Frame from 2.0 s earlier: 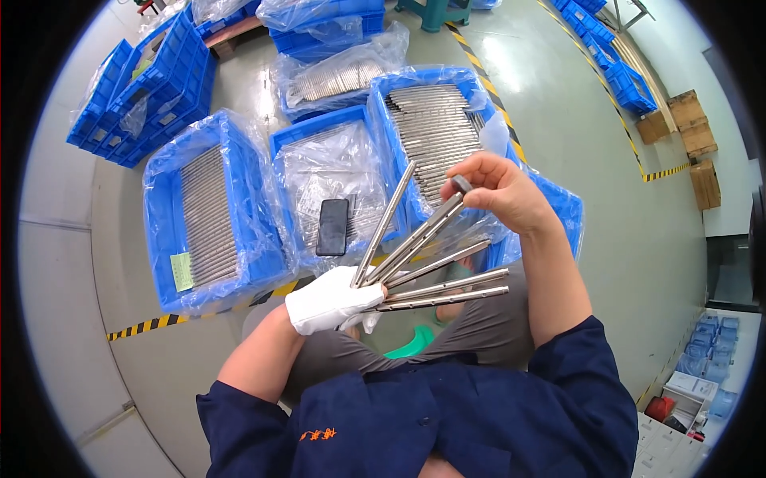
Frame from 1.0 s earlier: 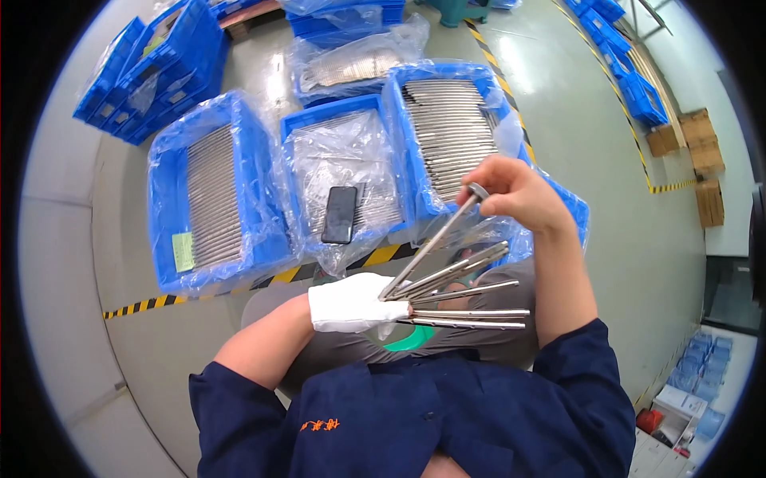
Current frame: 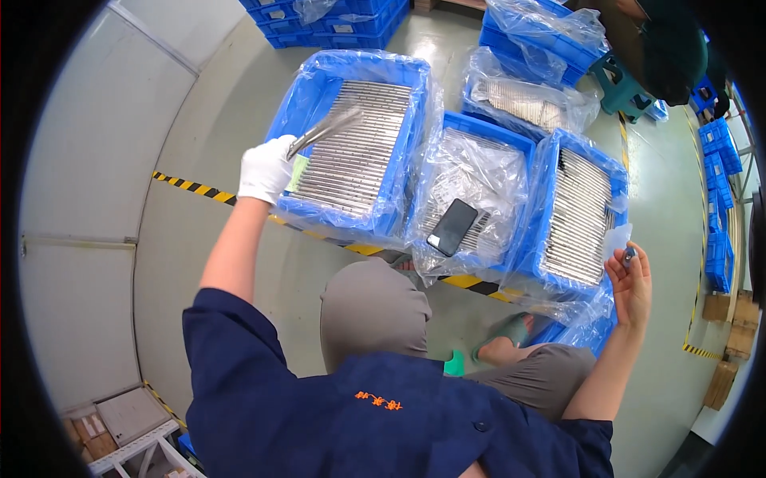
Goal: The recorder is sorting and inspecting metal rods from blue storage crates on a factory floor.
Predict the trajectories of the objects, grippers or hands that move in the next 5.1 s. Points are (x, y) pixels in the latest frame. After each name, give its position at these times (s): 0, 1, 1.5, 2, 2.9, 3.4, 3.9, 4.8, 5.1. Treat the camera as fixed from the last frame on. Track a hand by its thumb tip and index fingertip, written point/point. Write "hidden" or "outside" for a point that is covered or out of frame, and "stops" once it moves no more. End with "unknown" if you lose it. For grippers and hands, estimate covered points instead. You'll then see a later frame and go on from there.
small metal ring gauge: (628, 255) (614, 254) (613, 261) (585, 287) (584, 306) (607, 333) (627, 360) (627, 348) (613, 336)
bunch of steel rods: (321, 130) (359, 163) hidden hidden hidden hidden hidden hidden hidden
left hand: (297, 152)/(298, 148) (355, 166)/(361, 156) (350, 164)/(349, 154) (331, 132)/(323, 122) (473, 333)/(465, 324) (542, 302)/(533, 297) (550, 220)/(555, 200) (556, 207)/(558, 203) (559, 212)/(557, 204)
right hand: (635, 257)/(628, 243) (618, 254)/(614, 242) (616, 259)/(612, 246) (577, 299)/(578, 275) (579, 330)/(579, 298) (626, 434)/(620, 433) (622, 379)/(635, 361) (621, 369)/(634, 349) (607, 359)/(618, 339)

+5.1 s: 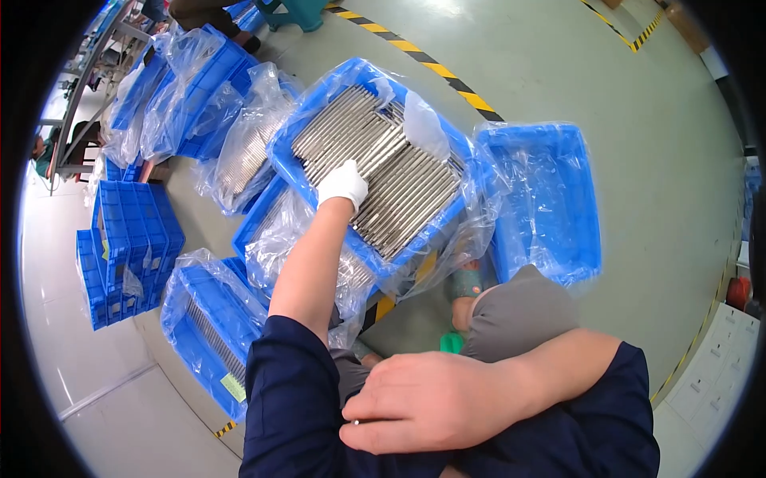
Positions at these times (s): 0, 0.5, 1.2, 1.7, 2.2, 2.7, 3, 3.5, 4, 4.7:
small metal ring gauge: (359, 422) hidden hidden hidden (307, 246) (293, 275) (318, 269) (323, 303) (333, 298) (328, 278)
bunch of steel rods: (376, 157) (265, 227) (290, 344) (284, 313) (274, 324) (275, 330) (275, 334) (290, 331) (296, 330) (304, 331)
left hand: (357, 180)/(351, 174) (290, 264)/(296, 255) (273, 359)/(298, 345) (305, 345)/(320, 335) (298, 358)/(315, 361) (303, 365)/(317, 366) (294, 374)/(307, 376) (306, 375)/(317, 377) (310, 375)/(321, 377) (303, 367)/(319, 348)
right hand: (381, 443)/(355, 432) (289, 332)/(286, 324) (263, 380)/(268, 375) (318, 260)/(314, 252) (307, 254)/(286, 233) (299, 284)/(280, 259) (327, 295)/(289, 261) (335, 318)/(302, 288) (341, 316)/(308, 287) (327, 291)/(317, 265)

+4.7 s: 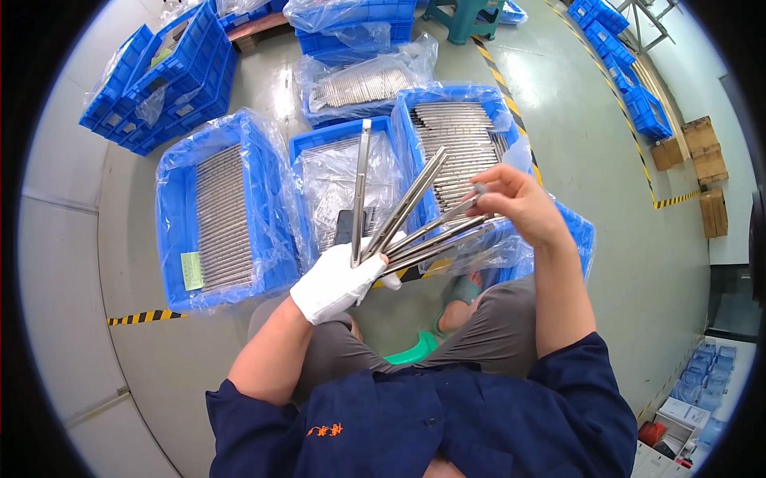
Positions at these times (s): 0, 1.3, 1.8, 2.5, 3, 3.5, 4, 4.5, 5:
small metal ring gauge: (481, 190) (490, 198) (479, 183) (477, 212) hidden hidden hidden hidden hidden
bunch of steel rods: (407, 225) (432, 261) (445, 280) (446, 291) (372, 227) (404, 267) (439, 205) (408, 217) (384, 194)
left hand: (386, 256)/(396, 252) (404, 287)/(393, 302) (412, 311)/(400, 320) (419, 325)/(404, 332) (391, 259)/(392, 262) (389, 253)/(415, 274) (384, 215)/(412, 221) (417, 261)/(426, 262) (386, 234)/(389, 250)
right hand: (479, 196)/(472, 178) (487, 215)/(477, 185) (482, 193)/(470, 172) (481, 220)/(473, 197) (411, 206)/(405, 195) (404, 248)/(407, 243) (410, 208)/(414, 211) (426, 185)/(415, 189) (452, 210)/(432, 195)

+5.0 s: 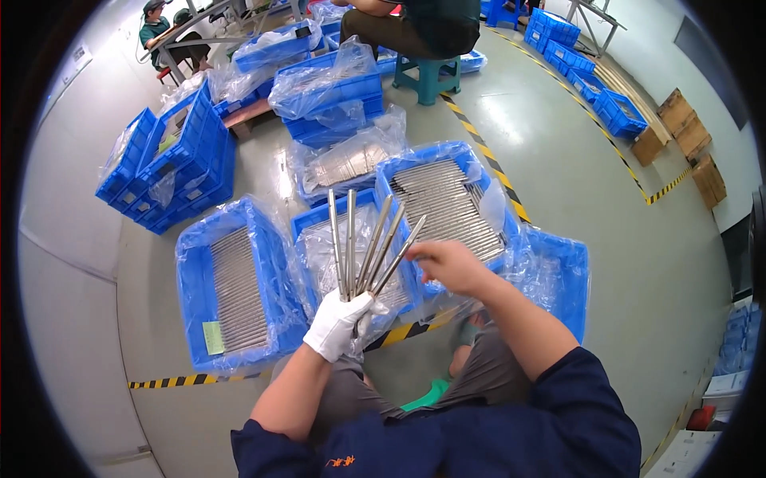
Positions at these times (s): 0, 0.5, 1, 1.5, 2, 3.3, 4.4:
small metal ring gauge: hidden (440, 223) (441, 224) (451, 265) (443, 255) (448, 251) (449, 255)
bunch of steel rods: (365, 258) (374, 262) (379, 263) (375, 277) (374, 274) (402, 287) (415, 311)
left hand: (371, 291)/(377, 304) (379, 298)/(380, 310) (387, 307)/(390, 318) (366, 315)/(367, 321) (366, 314)/(366, 317) (382, 324)/(379, 328) (393, 332)/(404, 328)
right hand: (427, 263)/(409, 253) (436, 225)/(421, 214) (442, 231)/(434, 214) (459, 279)/(437, 250) (450, 262)/(438, 242) (451, 259)/(438, 242) (457, 265)/(440, 245)

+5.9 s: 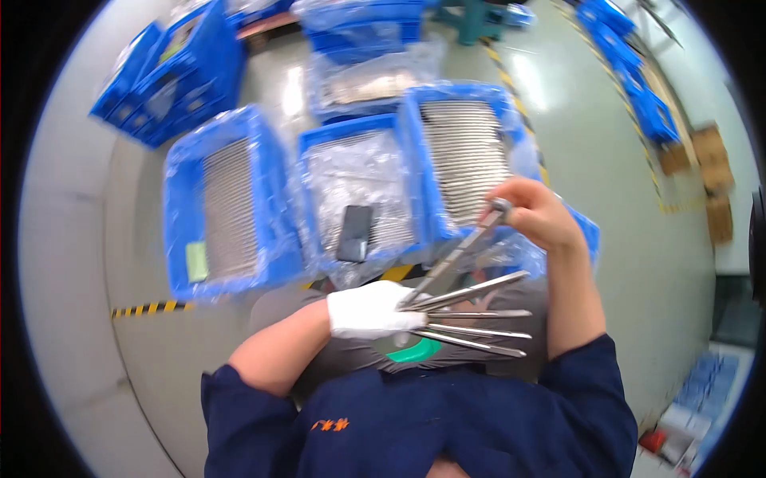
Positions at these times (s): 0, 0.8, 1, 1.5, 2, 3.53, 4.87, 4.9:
small metal ring gauge: (500, 207) (538, 154) (539, 157) (522, 163) (508, 164) (444, 314) (517, 284) (517, 282)
bunch of steel rods: (461, 299) (293, 220) (193, 195) (245, 206) hidden hidden hidden hidden
left hand: (429, 321)/(423, 323) (317, 249)/(335, 243) (220, 223)/(221, 221) (217, 210)/(226, 201) (254, 202)/(248, 183) (470, 193)/(477, 178) (466, 187)/(471, 172) (465, 186)/(469, 174)
right hand: (503, 217)/(484, 196) (545, 156)/(531, 141) (547, 158)/(533, 143) (527, 161)/(517, 149) (513, 160)/(503, 149) (451, 337)/(446, 306) (514, 298)/(528, 279) (515, 298)/(528, 279)

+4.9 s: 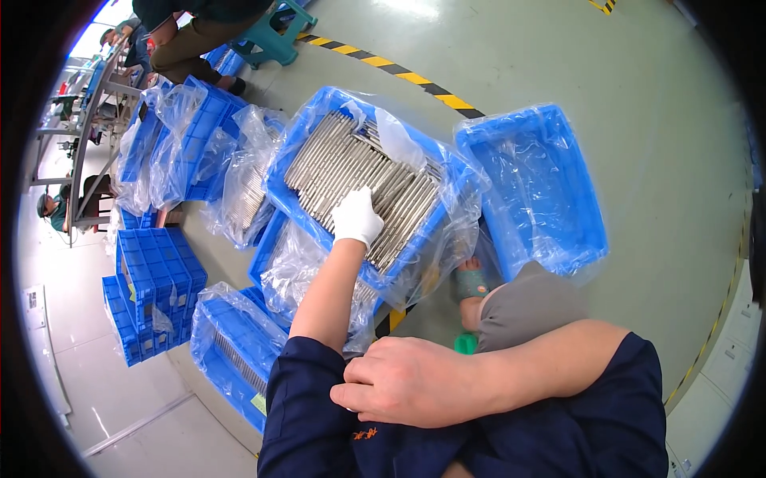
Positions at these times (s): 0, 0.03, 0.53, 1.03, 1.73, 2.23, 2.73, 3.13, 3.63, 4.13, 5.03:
small metal ring gauge: (352, 409) (351, 408) (358, 382) hidden hidden hidden hidden hidden hidden hidden hidden
bunch of steel rods: (384, 192) (384, 193) (388, 195) (388, 182) (284, 285) (374, 417) (302, 371) (297, 351) (297, 351) (305, 354) (339, 385)
left hand: (372, 212)/(365, 193) (370, 212)/(365, 196) (374, 211)/(370, 205) (368, 198)/(366, 193) (310, 301)/(319, 289) (417, 448)/(424, 430) (332, 398)/(345, 391) (317, 376)/(335, 366) (312, 373)/(325, 361) (308, 380)/(321, 353) (341, 419)/(372, 386)
right hand: (369, 412)/(362, 398) (369, 411)/(362, 398) (371, 398)/(345, 378) unknown

